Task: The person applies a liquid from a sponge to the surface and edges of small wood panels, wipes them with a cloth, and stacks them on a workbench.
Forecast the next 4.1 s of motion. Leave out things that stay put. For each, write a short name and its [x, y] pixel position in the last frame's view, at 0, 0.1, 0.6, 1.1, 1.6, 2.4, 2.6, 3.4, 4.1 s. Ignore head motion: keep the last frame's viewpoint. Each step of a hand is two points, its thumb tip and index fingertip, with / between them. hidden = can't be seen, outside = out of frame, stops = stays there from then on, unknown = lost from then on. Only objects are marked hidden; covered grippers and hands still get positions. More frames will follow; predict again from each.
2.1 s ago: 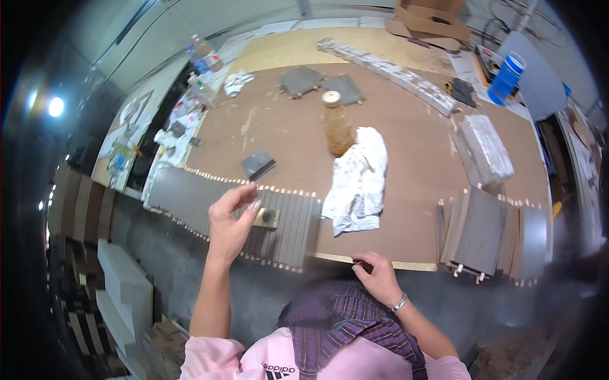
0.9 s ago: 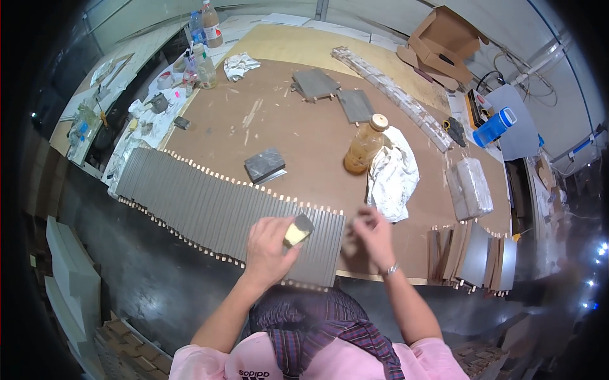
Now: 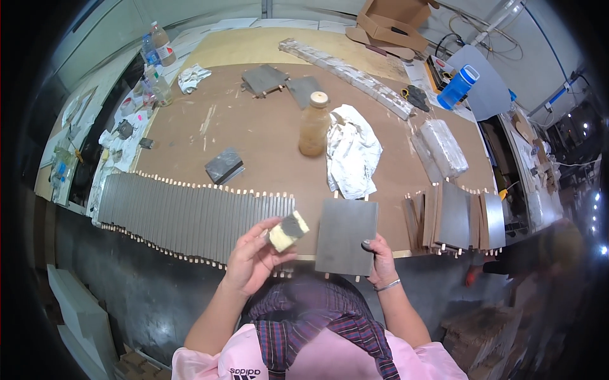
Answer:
yellow sponge with gray patch: [288, 231] [306, 235] [296, 226] hidden hidden hidden hidden [245, 232] [245, 232]
large white cloth: [352, 152] [352, 152] [352, 152] [352, 152] [344, 151] [365, 168] [372, 197] [393, 208] [357, 170]
gray wood panel with dowels: [346, 237] [347, 242] [362, 251] [376, 264] [384, 271] [378, 241] [397, 234] [408, 241] [393, 251]
left hand: [267, 235]/[278, 219] [282, 234]/[293, 221] [277, 231]/[284, 215] [294, 201]/[290, 181] [331, 150]/[331, 125] [352, 153]/[366, 138] [374, 200]/[396, 183] [385, 217]/[408, 200] [368, 177]/[382, 151]
right hand: [364, 241]/[354, 226] [371, 247]/[357, 232] [407, 238]/[359, 219] [399, 250]/[367, 241] [390, 260]/[362, 254] [388, 223]/[357, 210] [405, 222]/[381, 207] [427, 236]/[400, 215] [423, 238]/[375, 221]

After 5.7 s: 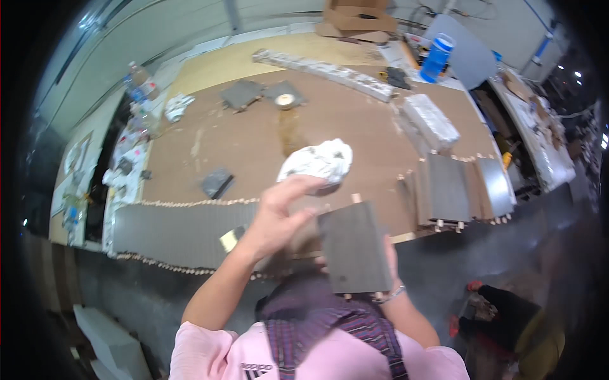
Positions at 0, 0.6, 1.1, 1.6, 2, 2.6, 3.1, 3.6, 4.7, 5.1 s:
yellow sponge with gray patch: [233, 238] [262, 235] [341, 239] [356, 245] [351, 245] [350, 242] [354, 229] [363, 233] [314, 214] [326, 273]
gray wood panel with dowels: [355, 249] [341, 239] [342, 244] [346, 246] [345, 250] [345, 257] [350, 265] [358, 254] [351, 240] [366, 238]
left hand: [317, 215]/[326, 190] [263, 252]/[252, 228] [337, 252]/[330, 236] [348, 264]/[352, 250] [341, 264]/[347, 249] [336, 259]/[346, 249] [335, 241]/[341, 226] [342, 240]/[347, 224] [301, 221]/[308, 208] [316, 284]/[320, 268]
right hand: [381, 227]/[342, 224] [368, 216]/[324, 219] [367, 222]/[332, 224] [370, 227]/[340, 233] [368, 229]/[334, 232] [367, 233]/[336, 234] [371, 240]/[336, 241] [384, 235]/[351, 232] [381, 228]/[369, 221] [387, 231]/[378, 221]

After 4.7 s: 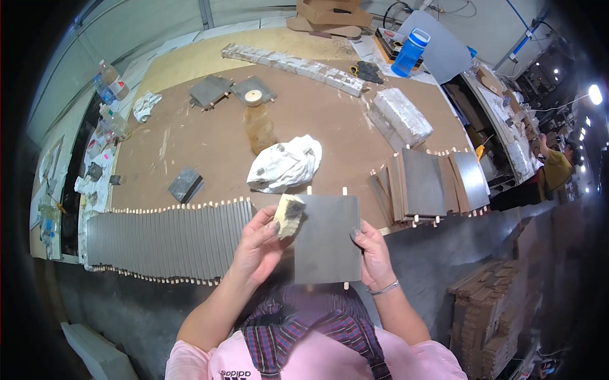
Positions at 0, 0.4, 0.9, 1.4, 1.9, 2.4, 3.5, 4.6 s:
yellow sponge with gray patch: [288, 216] [305, 277] [307, 263] [277, 205] [358, 264] [309, 198] [339, 245] [306, 221]
gray wood panel with dowels: [327, 239] [342, 236] [335, 246] [349, 235] [348, 236] [338, 257] [344, 248] [348, 239]
left hand: [275, 224]/[282, 209] [295, 287]/[298, 271] [289, 265]/[294, 253] [273, 223]/[266, 203] [347, 279]/[350, 258] [309, 214]/[304, 197] [337, 264]/[328, 241] [300, 237]/[298, 216]
right hand: [358, 226]/[344, 219] [364, 229]/[354, 219] [356, 231]/[343, 222] [359, 230]/[340, 229] [340, 240]/[312, 243] [337, 249]/[304, 264] [343, 278]/[334, 236] [387, 218]/[342, 207]

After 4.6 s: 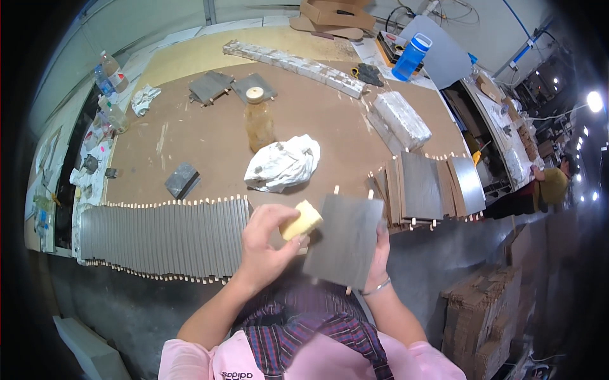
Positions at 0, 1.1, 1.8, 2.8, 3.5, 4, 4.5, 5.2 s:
yellow sponge with gray patch: [301, 221] [303, 241] [291, 232] [205, 232] [208, 237] stops
large white cloth: [283, 163] [283, 163] [283, 163] [283, 163] [290, 164] [320, 174] [310, 175] [310, 175]
gray wood panel with dowels: [344, 240] [349, 218] [344, 223] [337, 255] [342, 255] [340, 253] [345, 248] [342, 248]
left hand: [296, 237]/[294, 216] [291, 251]/[306, 242] [277, 246]/[288, 232] [190, 220]/[197, 223] [279, 170]/[277, 150] [306, 182]/[316, 158] [334, 245]/[320, 205] [336, 251]/[319, 205]
right hand: [382, 220]/[338, 208] [386, 195]/[339, 183] [379, 209]/[351, 195] [356, 251]/[348, 225] [362, 256]/[357, 227] [361, 259]/[354, 223] [362, 260]/[362, 217] [358, 261]/[361, 218]

